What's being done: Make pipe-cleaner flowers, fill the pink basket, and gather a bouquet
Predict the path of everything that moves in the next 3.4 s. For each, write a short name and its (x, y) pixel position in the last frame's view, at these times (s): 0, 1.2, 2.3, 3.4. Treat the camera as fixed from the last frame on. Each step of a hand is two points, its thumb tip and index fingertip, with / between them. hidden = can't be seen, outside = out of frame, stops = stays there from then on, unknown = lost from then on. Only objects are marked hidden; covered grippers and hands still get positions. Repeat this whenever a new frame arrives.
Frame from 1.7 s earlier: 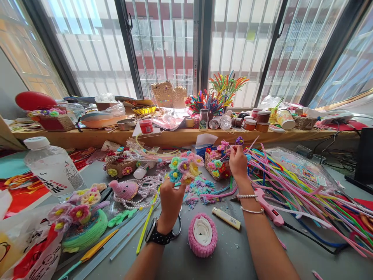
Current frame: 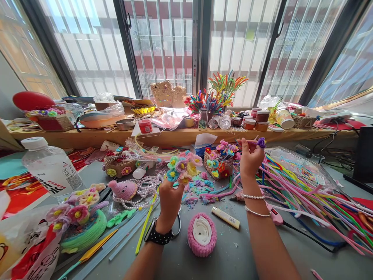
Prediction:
pastel pipe-cleaner flower bouquet: (183, 169) (181, 162) (195, 177) (192, 171)
purple pipe-cleaner flower: (261, 142) (195, 161) (201, 154) (194, 154)
left hand: (185, 177)/(183, 180) (191, 179)/(190, 178) (190, 181)/(192, 190) (194, 183)/(193, 185)
right hand: (245, 139)/(245, 141) (188, 173)/(194, 173) (199, 169)/(195, 170) (194, 177)/(197, 176)

